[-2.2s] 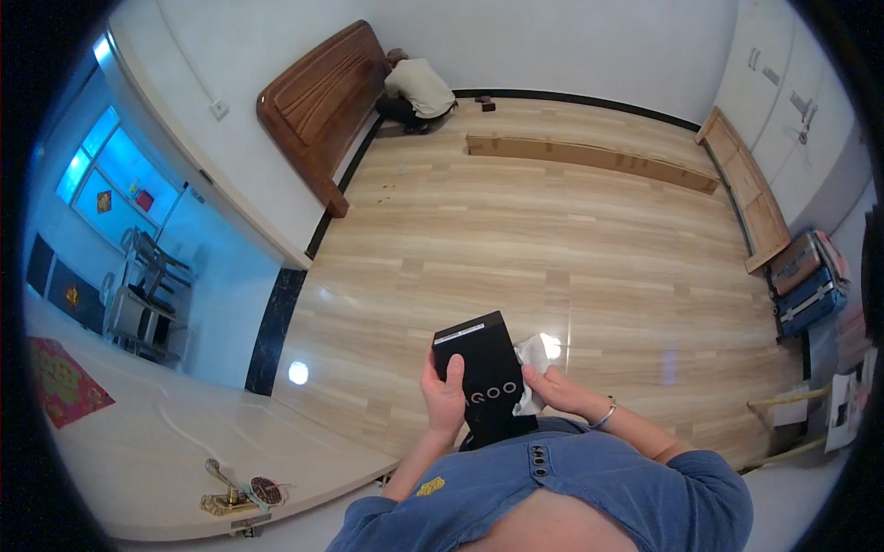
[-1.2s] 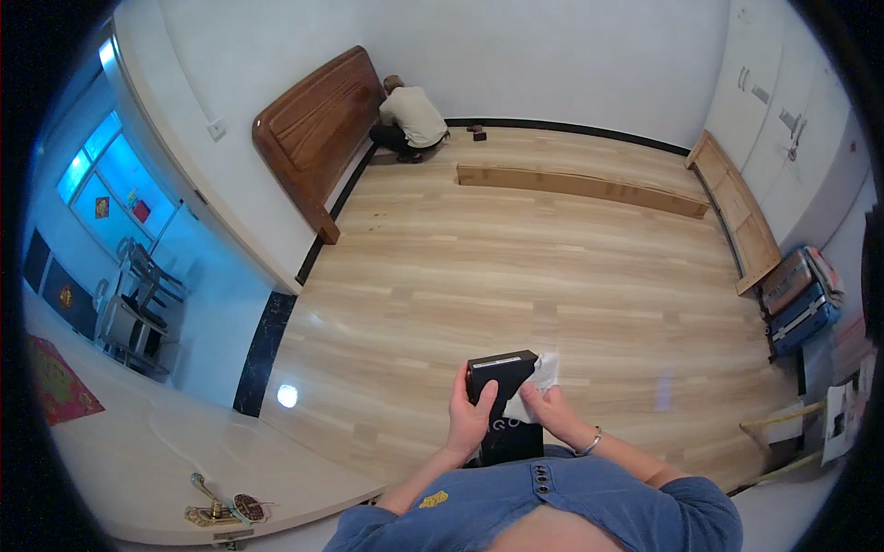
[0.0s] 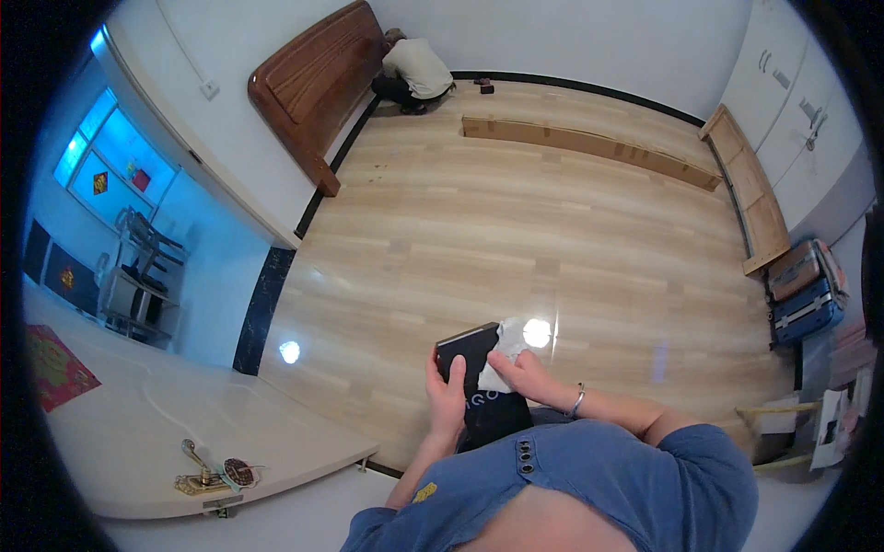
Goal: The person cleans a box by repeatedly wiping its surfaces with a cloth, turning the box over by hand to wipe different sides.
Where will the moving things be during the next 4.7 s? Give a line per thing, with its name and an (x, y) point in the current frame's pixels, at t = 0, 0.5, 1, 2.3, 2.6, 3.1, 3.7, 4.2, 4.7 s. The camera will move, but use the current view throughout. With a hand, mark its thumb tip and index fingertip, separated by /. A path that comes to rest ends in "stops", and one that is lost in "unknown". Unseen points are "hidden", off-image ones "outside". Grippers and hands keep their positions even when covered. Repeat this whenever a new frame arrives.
black iQOO phone box: (481, 384) (451, 354) (427, 335) (482, 336) (478, 330) (471, 321) (477, 320) (468, 321) (477, 311)
white wiping cloth: (503, 355) (483, 355) (463, 345) (468, 284) (482, 270) (497, 315) (495, 303) (518, 297) (528, 288)
left hand: (460, 359)/(446, 344) (426, 335)/(419, 323) (402, 315)/(397, 309) (448, 290)/(459, 282) (462, 293)/(459, 284) (446, 289)/(440, 279) (446, 299)/(444, 275) (435, 306)/(429, 286) (434, 317)/(426, 309)
right hand: (491, 355)/(492, 366) (471, 362)/(470, 362) (451, 347)/(453, 348) (456, 298)/(487, 295) (476, 272)/(490, 286) (494, 311)/(488, 318) (489, 316)/(500, 312) (510, 302)/(511, 305) (527, 280)/(517, 285)

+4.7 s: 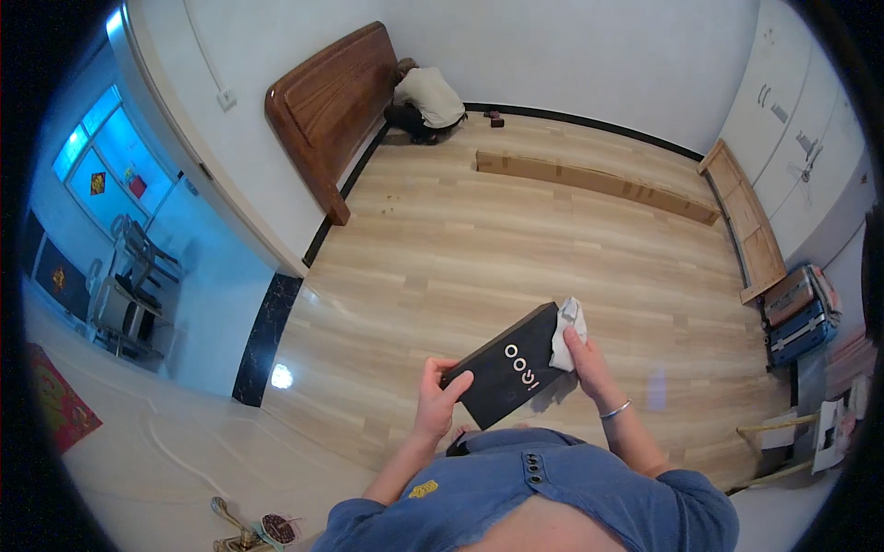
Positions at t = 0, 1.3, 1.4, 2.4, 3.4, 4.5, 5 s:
black iQOO phone box: (511, 364) (506, 389) (507, 388) (562, 422) (544, 411) (532, 409) (531, 414)
white wiping cloth: (566, 338) (526, 320) (529, 317) (522, 372) hidden (601, 370) (592, 374)
left hand: (463, 372)/(452, 361) (469, 390)/(468, 371) (469, 389)/(468, 371) (512, 430)/(508, 398) (497, 419)/(505, 388) stops
right hand: (568, 329)/(553, 335) (519, 328)/(529, 325) (525, 324)/(531, 326) (571, 390)/(553, 384) (556, 393)/(528, 399) (587, 383)/(580, 377) (579, 378)/(573, 374)

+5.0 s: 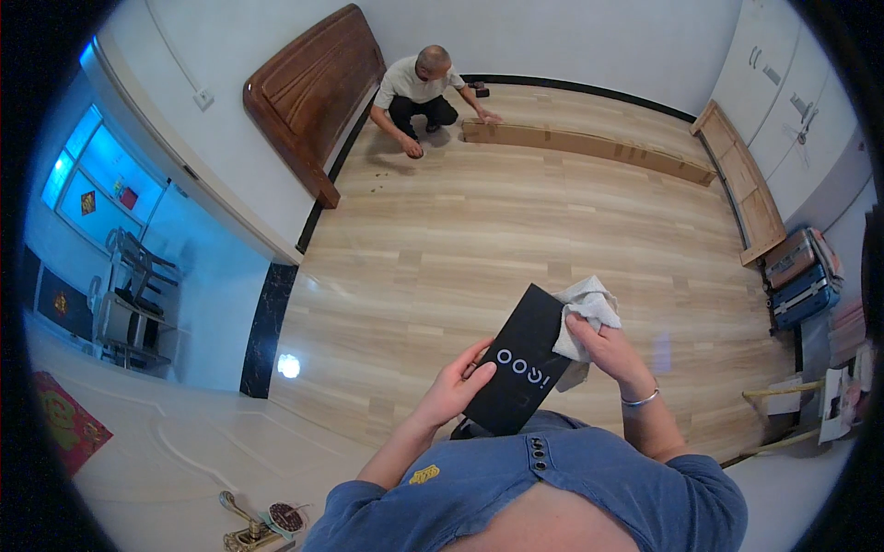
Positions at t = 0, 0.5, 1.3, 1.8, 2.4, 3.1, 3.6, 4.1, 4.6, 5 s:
black iQOO phone box: (525, 360) (525, 362) (529, 318) (529, 326) (596, 376) (738, 398) (773, 347) (783, 316) (787, 315) (791, 330)
white wiping cloth: (584, 316) (587, 319) (545, 373) (549, 375) (646, 363) (768, 373) (794, 327) (795, 285) (799, 279) (798, 293)
left hand: (493, 365)/(493, 340) (496, 369)/(496, 346) (499, 333)/(500, 312) (512, 321)/(508, 285) (592, 368)/(598, 332) (738, 399)/(744, 365) (778, 345)/(779, 321) (790, 314)/(781, 292) (790, 318)/(782, 295) (791, 341)/(783, 312)
right hand: (571, 321)/(565, 318) (573, 323)/(567, 318) (532, 365)/(513, 369) (526, 373)/(521, 365) (593, 385)/(626, 357) (759, 371)/(766, 362) (790, 323)/(790, 321) (792, 286)/(788, 286) (796, 282)/(791, 286) (793, 300)/(790, 293)

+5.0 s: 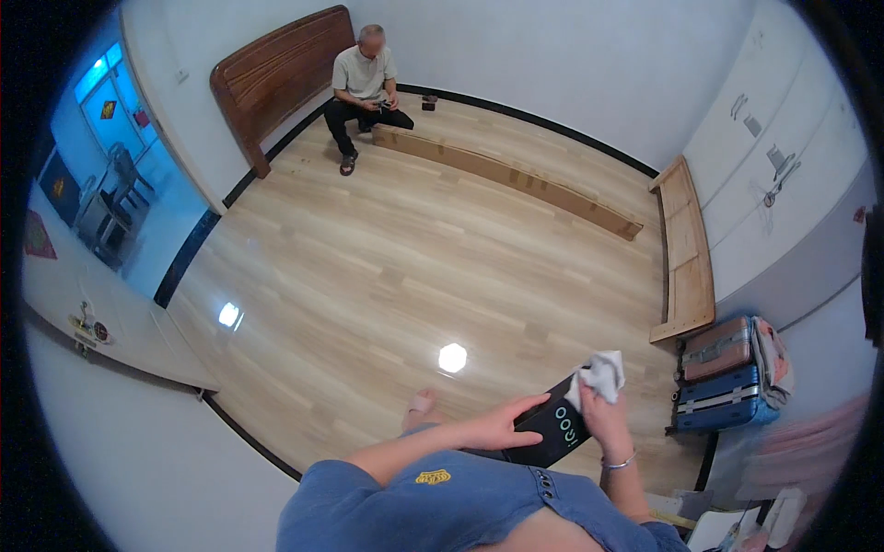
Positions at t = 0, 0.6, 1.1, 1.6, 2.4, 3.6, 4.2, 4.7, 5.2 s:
black iQOO phone box: (555, 425) (492, 449) (466, 465) (465, 451) (475, 439) (472, 413) (470, 410) (579, 368) (462, 411)
white wiping cloth: (598, 378) (518, 399) (510, 412) (533, 429) (538, 426) (485, 447) (485, 443) (577, 413) (485, 444)
left hand: (538, 440)/(548, 394) (475, 462)/(483, 425) (431, 479)/(449, 439) (430, 469)/(444, 433) (441, 462)/(446, 418) (442, 445)/(436, 401) (439, 446)/(433, 402) (435, 438)/(434, 398) (427, 429)/(425, 393)
right hand: (579, 385)/(586, 374) (491, 423)/(499, 403) (510, 413)/(503, 412) (533, 423)/(522, 416) (547, 417)/(525, 404) (474, 440)/(474, 427) (472, 439)/(474, 427) (580, 404)/(577, 390) (487, 431)/(481, 421)

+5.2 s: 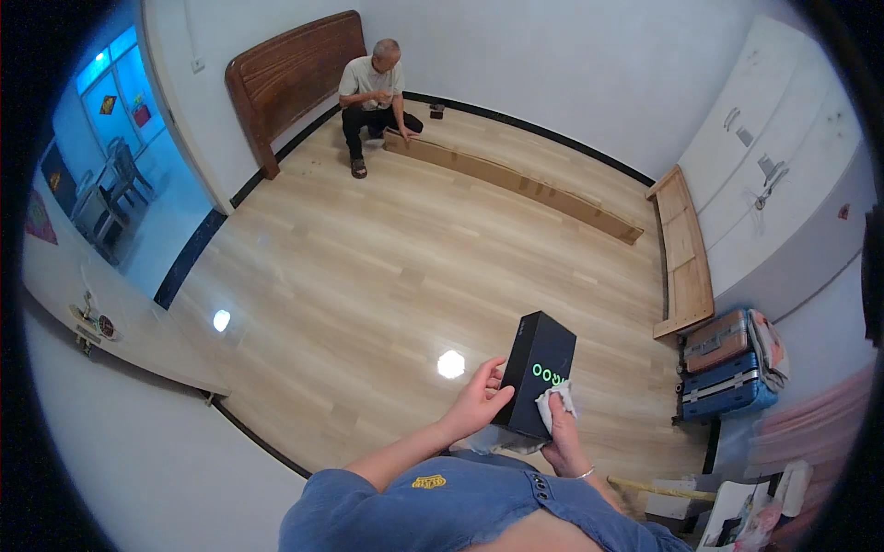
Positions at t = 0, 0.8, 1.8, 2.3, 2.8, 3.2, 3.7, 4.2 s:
black iQOO phone box: (537, 374) (512, 397) (513, 436) (496, 450) stops
white wiping cloth: (555, 406) (536, 424) (546, 451) (535, 454) (534, 457) (533, 458) stops
left hand: (512, 392)/(505, 360) (495, 396)/(486, 365) (513, 393)/(513, 379) (513, 410)/(515, 388) (509, 412)/(502, 406) (509, 414)/(501, 409) (511, 412)/(502, 408) (517, 416)/(506, 408)
right hand: (558, 392)/(547, 386) (524, 420)/(526, 411) (525, 466)/(528, 443) (519, 477)/(516, 457) (518, 476)/(516, 457) (518, 478)/(515, 458) (515, 477)/(514, 459) (509, 473)/(510, 452)

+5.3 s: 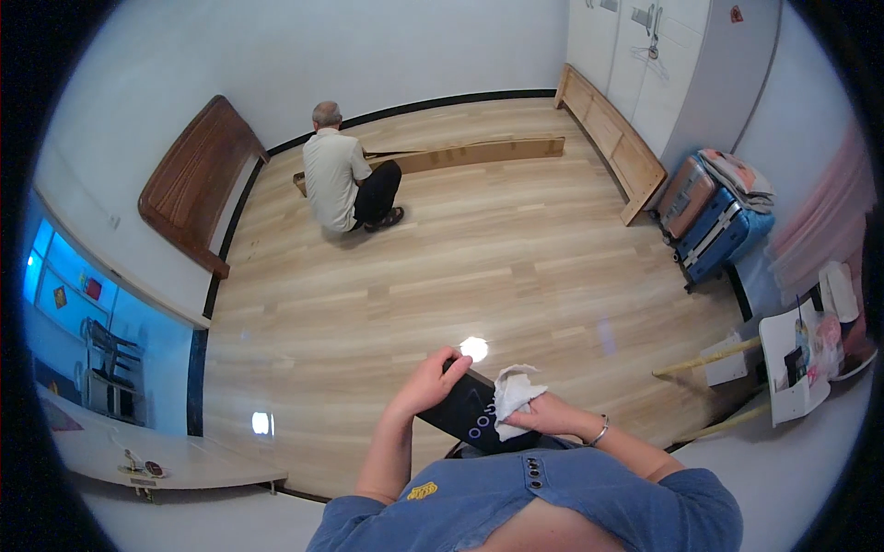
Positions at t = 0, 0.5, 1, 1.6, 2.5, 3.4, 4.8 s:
black iQOO phone box: (475, 410) (467, 409) (476, 416) (475, 414) (484, 414) (499, 412) (507, 412)
white wiping cloth: (515, 399) (511, 392) (479, 385) (530, 404) (537, 405) (537, 399) (548, 394)
left hand: (469, 361)/(462, 363) (459, 361)/(452, 364) (466, 365)/(459, 367) (466, 362)/(458, 366) (474, 362)/(464, 368) (492, 360)/(479, 365) (506, 361)/(493, 366)
right hand: (505, 418)/(502, 404) (498, 413)/(496, 403) (469, 408)/(466, 394) (520, 427)/(516, 416) (525, 425)/(522, 413) (528, 421)/(523, 409) (539, 419)/(535, 399)

